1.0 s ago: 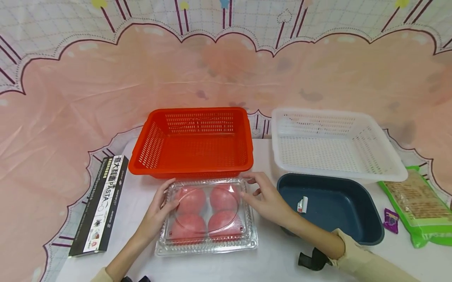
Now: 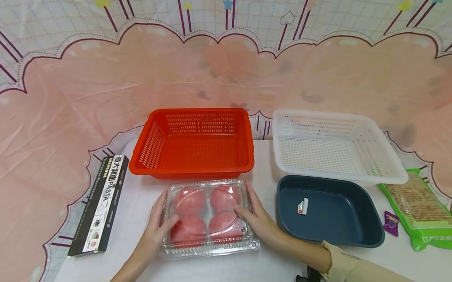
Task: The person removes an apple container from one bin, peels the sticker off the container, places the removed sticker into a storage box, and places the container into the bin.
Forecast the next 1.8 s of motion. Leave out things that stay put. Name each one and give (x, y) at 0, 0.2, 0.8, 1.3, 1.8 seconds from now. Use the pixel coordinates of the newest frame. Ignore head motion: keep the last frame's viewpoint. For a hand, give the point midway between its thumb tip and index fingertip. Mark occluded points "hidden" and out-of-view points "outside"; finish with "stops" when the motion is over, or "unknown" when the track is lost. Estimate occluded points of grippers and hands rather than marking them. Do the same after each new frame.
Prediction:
clear plastic container of apples: (208, 216) (209, 216) (209, 217) (211, 217) (208, 192)
left hand: (169, 199) (170, 201) (168, 202) (166, 202) (160, 176)
right hand: (236, 192) (237, 191) (239, 191) (245, 189) (245, 164)

